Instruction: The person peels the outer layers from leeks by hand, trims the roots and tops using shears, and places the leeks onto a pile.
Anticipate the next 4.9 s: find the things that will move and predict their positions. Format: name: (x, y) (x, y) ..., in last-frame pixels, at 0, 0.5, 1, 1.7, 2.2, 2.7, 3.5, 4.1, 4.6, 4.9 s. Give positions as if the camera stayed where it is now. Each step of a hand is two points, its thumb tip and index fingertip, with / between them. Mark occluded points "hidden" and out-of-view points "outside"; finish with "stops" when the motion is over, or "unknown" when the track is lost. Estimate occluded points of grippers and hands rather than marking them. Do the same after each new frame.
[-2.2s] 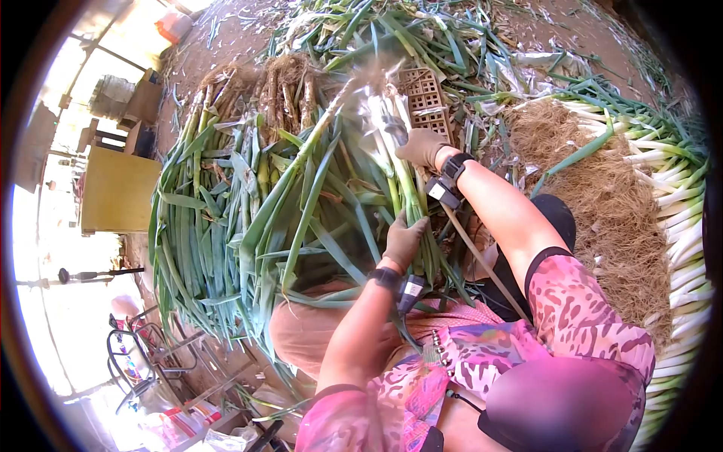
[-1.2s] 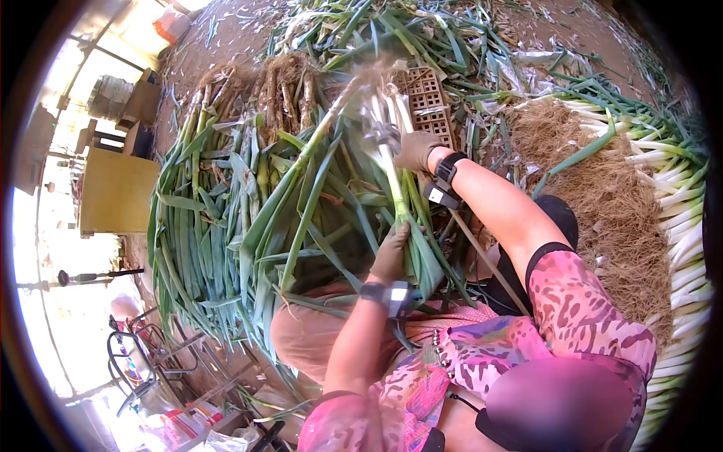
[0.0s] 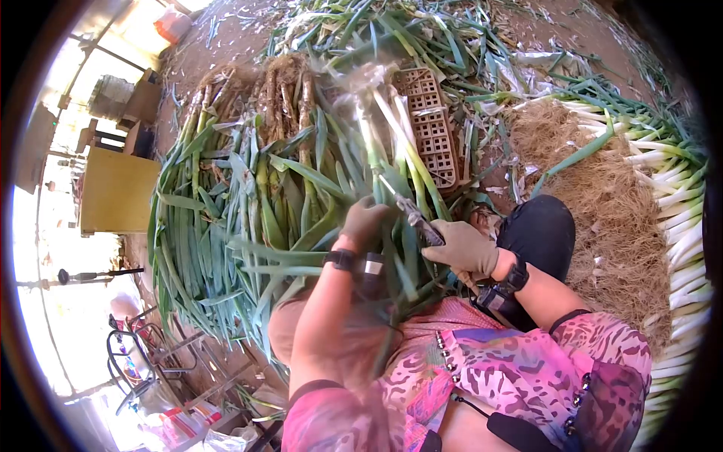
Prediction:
metal air gun with hose: (417, 218) (424, 206) (417, 198) (387, 148) (391, 145) (407, 150) (412, 217) (407, 220) (396, 159) (394, 152)
leek: (378, 181) (398, 193) (397, 196) (395, 197) (395, 198) (403, 184) (403, 184) (403, 184) hidden hidden
thin leek: hidden hidden hidden hidden hidden hidden (365, 178) (373, 191) (388, 194) (394, 197)
left hand: (389, 210)/(388, 206) (415, 215)/(398, 211) (411, 217)/(396, 215) (410, 235)/(411, 225) (412, 223)/(405, 219) (420, 231)/(413, 220) (377, 204)/(368, 203) (381, 208)/(372, 213) (397, 215)/(388, 222) (404, 221)/(393, 226)
right hand: (427, 251)/(437, 238) (434, 238)/(447, 224) (428, 228)/(441, 214) (394, 173)/(409, 165) (407, 165)/(407, 159) (411, 175)/(425, 174) (426, 249)/(439, 236) (417, 251)/(430, 239) (401, 188)/(414, 180) (398, 178)/(412, 169)

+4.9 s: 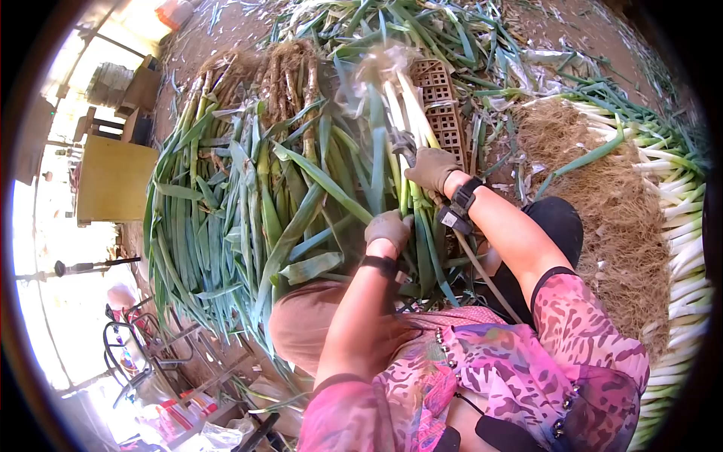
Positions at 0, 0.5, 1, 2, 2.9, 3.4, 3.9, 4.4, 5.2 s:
metal air gun with hose: (403, 145) (400, 165) (359, 221) (383, 217) (355, 153) (392, 156) (386, 128) hidden hidden
leek: (310, 149) (310, 149) (362, 174) (345, 175) (354, 180) (378, 196) (380, 192) hidden hidden
bunch of peeled leeks: hidden hidden hidden hidden hidden hidden hidden (386, 159) (406, 153)
left hand: (412, 217)/(400, 221) (282, 178)/(274, 192) (364, 219)/(350, 213) (350, 195)/(341, 193) (355, 206)/(362, 203) (378, 227)/(387, 230) (389, 231)/(385, 233) (370, 171)/(361, 170) (400, 154)/(399, 157)
right hand: (408, 173)/(421, 164) (404, 193)/(419, 188) (374, 247)/(385, 232) (396, 250)/(409, 237) (366, 174)/(380, 168) (395, 180)/(411, 178) (389, 147)/(401, 151) (442, 139)/(458, 128) (422, 145)/(417, 148)

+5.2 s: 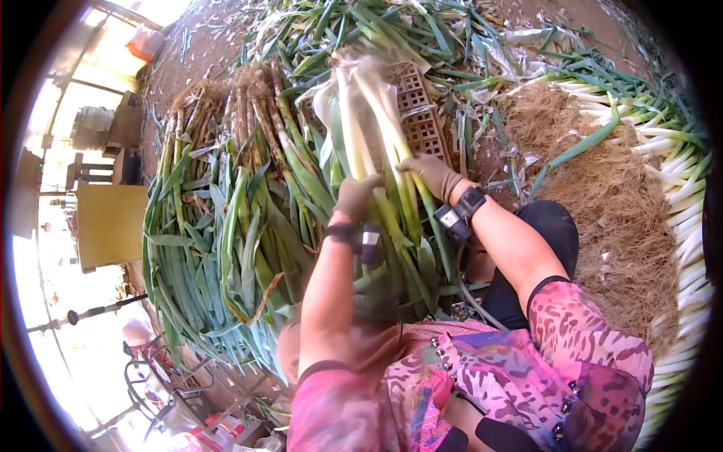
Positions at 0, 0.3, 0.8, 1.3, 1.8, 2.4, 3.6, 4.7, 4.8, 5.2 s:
bunch of peeled leeks: (384, 175) (374, 182) (355, 214) (332, 213) (305, 234) (301, 260) (296, 221) (320, 239) (308, 243) (332, 230)
clump of leek skins: hidden hidden hidden hidden (278, 101) (297, 140) (428, 260) hidden hidden hidden
left hand: (377, 178)/(378, 179) (369, 207)/(372, 192) (325, 218)/(343, 211) (317, 219)/(326, 198) (317, 244)/(327, 227) (307, 305)/(334, 256) (318, 231)/(316, 218) (331, 275)/(350, 243) (315, 276)/(337, 234) (341, 259)/(356, 233)
right hand: (399, 164)/(396, 166) (378, 164)/(371, 172) (363, 222)/(361, 209) (325, 222)/(324, 203) (343, 277)/(324, 217) (305, 210)/(263, 140) (468, 230)/(461, 219) (339, 162)/(295, 137) (361, 133)/(331, 123) (304, 97)/(314, 98)

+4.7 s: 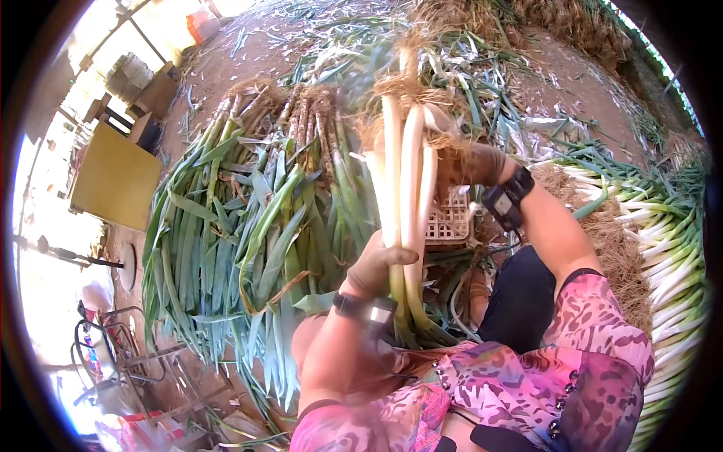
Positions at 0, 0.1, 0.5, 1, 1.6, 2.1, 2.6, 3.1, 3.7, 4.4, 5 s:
bunch of peeled leeks: (401, 226) (389, 227) (403, 226) (404, 215) (412, 217) (416, 219) (419, 217) (410, 226) (400, 218) (416, 208) (411, 207)
left hand: (407, 254)/(420, 236) (396, 252)/(409, 229) (409, 248)/(418, 235) (417, 220)/(415, 211) (408, 222)/(406, 216) (422, 227)/(412, 216) (437, 229)/(425, 210) (434, 222)/(418, 210) (421, 225)/(413, 210) (417, 211)/(416, 203) (441, 206)/(421, 179)
right hand: (435, 171)/(415, 143) (442, 161)/(425, 147) (452, 118)/(446, 122) (400, 194)/(397, 170) (420, 184)/(413, 181) (419, 174)/(416, 166) (414, 161)/(399, 154) (396, 206)/(380, 183) (456, 112)/(460, 100) (402, 178)/(399, 166) (349, 168)/(343, 132)

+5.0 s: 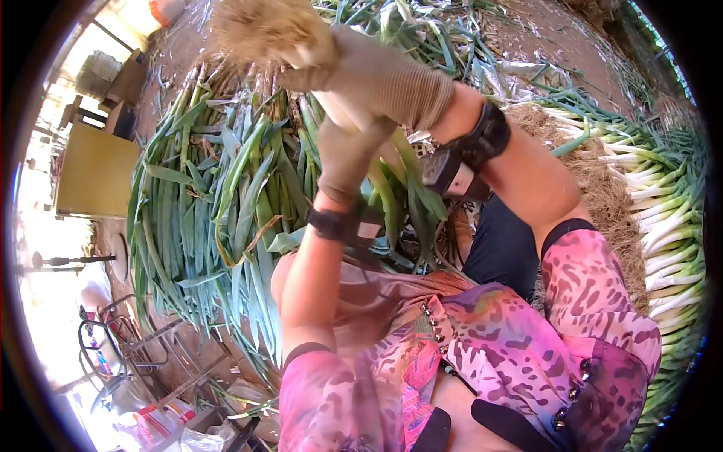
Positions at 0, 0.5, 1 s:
bunch of peeled leeks: (356, 119) hidden (594, 180)
right hand: (282, 81)/(280, 56) (477, 247)/(456, 215) (608, 164)/(621, 138)

